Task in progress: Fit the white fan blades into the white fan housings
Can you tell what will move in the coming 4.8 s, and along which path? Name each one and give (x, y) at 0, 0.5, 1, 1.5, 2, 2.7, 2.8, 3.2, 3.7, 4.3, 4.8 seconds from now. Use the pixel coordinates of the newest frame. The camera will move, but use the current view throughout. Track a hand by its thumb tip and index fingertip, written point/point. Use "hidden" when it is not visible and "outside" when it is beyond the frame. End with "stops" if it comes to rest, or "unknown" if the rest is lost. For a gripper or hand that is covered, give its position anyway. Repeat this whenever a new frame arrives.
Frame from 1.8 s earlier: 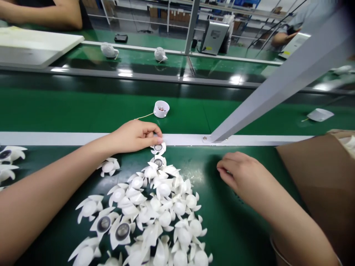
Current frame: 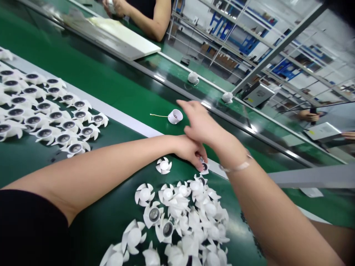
white fan blade: (204, 167) (190, 165) hidden hidden hidden hidden hidden hidden hidden hidden hidden
white fan housing with wire: (175, 116) (219, 151) (190, 165) (187, 167) (242, 161) (172, 115) stops
white fan blade: (164, 166) (164, 166) (164, 166) (164, 166) (165, 164) (197, 154) (201, 156) (211, 171) (212, 169) stops
left hand: (203, 172)/(206, 163) (185, 169)/(192, 163) (187, 162)/(192, 154) (181, 162)/(189, 155) (162, 170)/(170, 153) (195, 160)/(196, 156) (199, 160)/(199, 158) (206, 171)/(208, 177) (210, 175)/(218, 162) (208, 172)/(217, 164) (209, 173)/(216, 164)
right hand: (189, 126)/(179, 109) (215, 148)/(220, 143) (188, 173)/(190, 169) (184, 175)/(185, 174) (221, 155)/(224, 152) (255, 220)/(248, 218) (253, 217)/(246, 217) (247, 207)/(247, 214) (219, 173)/(218, 176) (217, 173)/(217, 176) (231, 175)/(224, 171)

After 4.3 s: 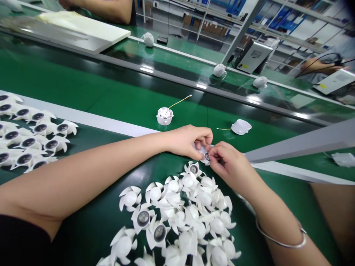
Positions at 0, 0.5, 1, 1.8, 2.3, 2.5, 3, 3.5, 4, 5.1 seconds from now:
white fan housing with wire: (241, 127) (241, 127) (234, 135) (225, 166) (240, 182) (257, 158) (146, 102) stops
white fan blade: (193, 169) (193, 169) (193, 169) (193, 169) (193, 169) (193, 169) (201, 157) (203, 159) (212, 164) (213, 163)
left hand: (201, 159)/(208, 147) (201, 159)/(208, 148) (205, 164)/(213, 151) (216, 154)/(211, 152) (215, 163)/(212, 149) (205, 172)/(210, 151) (212, 156)/(207, 150) (211, 168)/(208, 153) (212, 172)/(216, 155) (212, 172)/(215, 157)
right hand: (212, 158)/(211, 161) (226, 157)/(219, 153) (228, 139)/(229, 130) (218, 169)/(216, 163) (223, 178)/(220, 173) (241, 170)/(241, 149) (258, 191)/(260, 200) (258, 190)/(261, 198) (230, 169)/(227, 172) (230, 167)/(221, 162)

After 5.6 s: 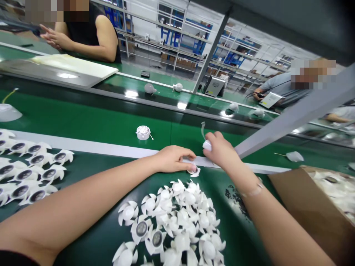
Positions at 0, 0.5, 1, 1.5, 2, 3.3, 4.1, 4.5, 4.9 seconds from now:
white fan housing with wire: (207, 146) (200, 166) (204, 167) (112, 139) stops
white fan blade: hidden hidden (194, 188) (194, 188) (195, 184) (190, 173) (194, 173) (200, 172) (199, 173)
left hand: (196, 170)/(196, 160) (198, 163)/(194, 158) (198, 166)/(190, 163) (194, 185)/(202, 172) (193, 179)/(195, 182) (192, 176)/(197, 171) (189, 173)/(196, 171) (198, 174)/(199, 165) (197, 177)/(199, 171)
right hand: (206, 150)/(205, 142) (200, 176)/(196, 170) (201, 176)/(197, 172) (229, 173)/(223, 171) (234, 187)/(232, 196) (232, 186)/(230, 193) (232, 188)/(231, 194) (224, 178)/(224, 181) (203, 174)/(201, 175)

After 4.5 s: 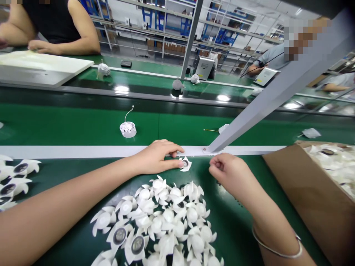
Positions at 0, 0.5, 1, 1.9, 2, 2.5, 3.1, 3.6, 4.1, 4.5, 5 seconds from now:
white fan blade: (185, 164) (185, 165) (184, 167) (183, 169) (183, 168) (181, 170) (176, 170) hidden hidden hidden hidden
white fan housing with wire: (224, 129) (224, 129) (224, 129) (224, 129) (187, 130) (198, 161) (185, 163) (184, 163) (185, 165) (152, 125) (152, 125)
left hand: (182, 167)/(185, 156) (182, 170)/(186, 163) (183, 167)/(185, 164) (181, 169)/(183, 166) (180, 169)/(183, 166) (180, 157)/(179, 156) (180, 163)/(183, 157) (179, 163)/(182, 157) (184, 165)/(183, 155) outside outside
right hand: (213, 166)/(213, 170) (189, 165)/(187, 167) (189, 165)/(185, 169) (197, 141)/(187, 124) (196, 139)/(182, 127) (198, 170)/(201, 162) (191, 171)/(187, 167) (186, 174)/(180, 170) (188, 174)/(183, 171) (225, 154)/(219, 146) (227, 174)/(226, 179)

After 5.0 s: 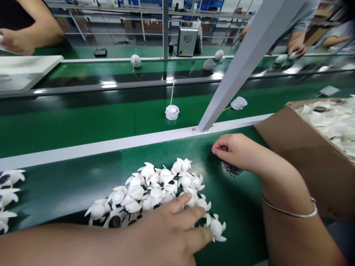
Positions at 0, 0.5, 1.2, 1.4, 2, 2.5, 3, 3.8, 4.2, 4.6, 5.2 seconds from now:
white fan blade: (182, 166) (183, 166) (165, 144) (166, 146) (174, 147) (174, 148) (174, 147) (171, 144) (168, 144) hidden hidden
white fan housing with wire: (239, 103) (239, 103) (239, 103) (239, 103) (239, 103) (239, 103) (239, 103) (178, 122) (164, 141) (161, 143) (148, 112)
left hand: (203, 265)/(194, 254) (183, 165)/(192, 160) (168, 147)/(170, 134) (166, 155)/(171, 136) (167, 155)/(175, 138) (167, 155)/(174, 141) (168, 156)/(173, 140) (166, 142)/(165, 135) (160, 129)/(160, 133) (163, 136)/(166, 136) (168, 172)/(170, 160)
right hand: (216, 150)/(216, 155) (216, 152)/(221, 161) (216, 151)/(217, 157) (206, 142)/(205, 147) (170, 146)/(169, 151) (171, 147)/(171, 150) (172, 154)/(169, 156) (170, 126)/(175, 117) (172, 147)/(171, 143) (168, 148)/(166, 147) (193, 135)/(190, 127)

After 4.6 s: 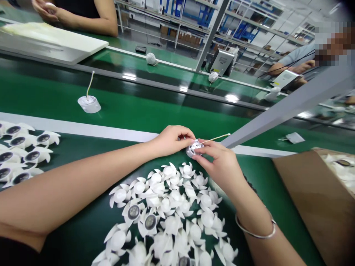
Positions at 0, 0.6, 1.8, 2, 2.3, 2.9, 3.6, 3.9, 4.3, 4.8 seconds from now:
white fan housing with wire: (195, 149) (193, 117) stops
white fan blade: (187, 171) (188, 168) (187, 156) (187, 156) (189, 157) stops
white fan housing with wire: (295, 137) (295, 137) (295, 137) (295, 137) (295, 137) (295, 137) (295, 137) (295, 137) (243, 122) hidden
left hand: (194, 142)/(195, 143) (193, 177)/(194, 166) (190, 162)/(200, 148) (189, 166)/(198, 149) (186, 166)/(196, 153) (186, 166)/(192, 152) (187, 167)/(189, 152) (185, 168)/(189, 152) (187, 164)/(188, 151) (190, 165)/(193, 150)
right hand: (195, 154)/(193, 152) (222, 149)/(219, 141) (233, 171)/(234, 177) (233, 172)/(234, 177) (219, 166)/(218, 170) (193, 159)/(192, 161) (204, 161)/(198, 162) unknown

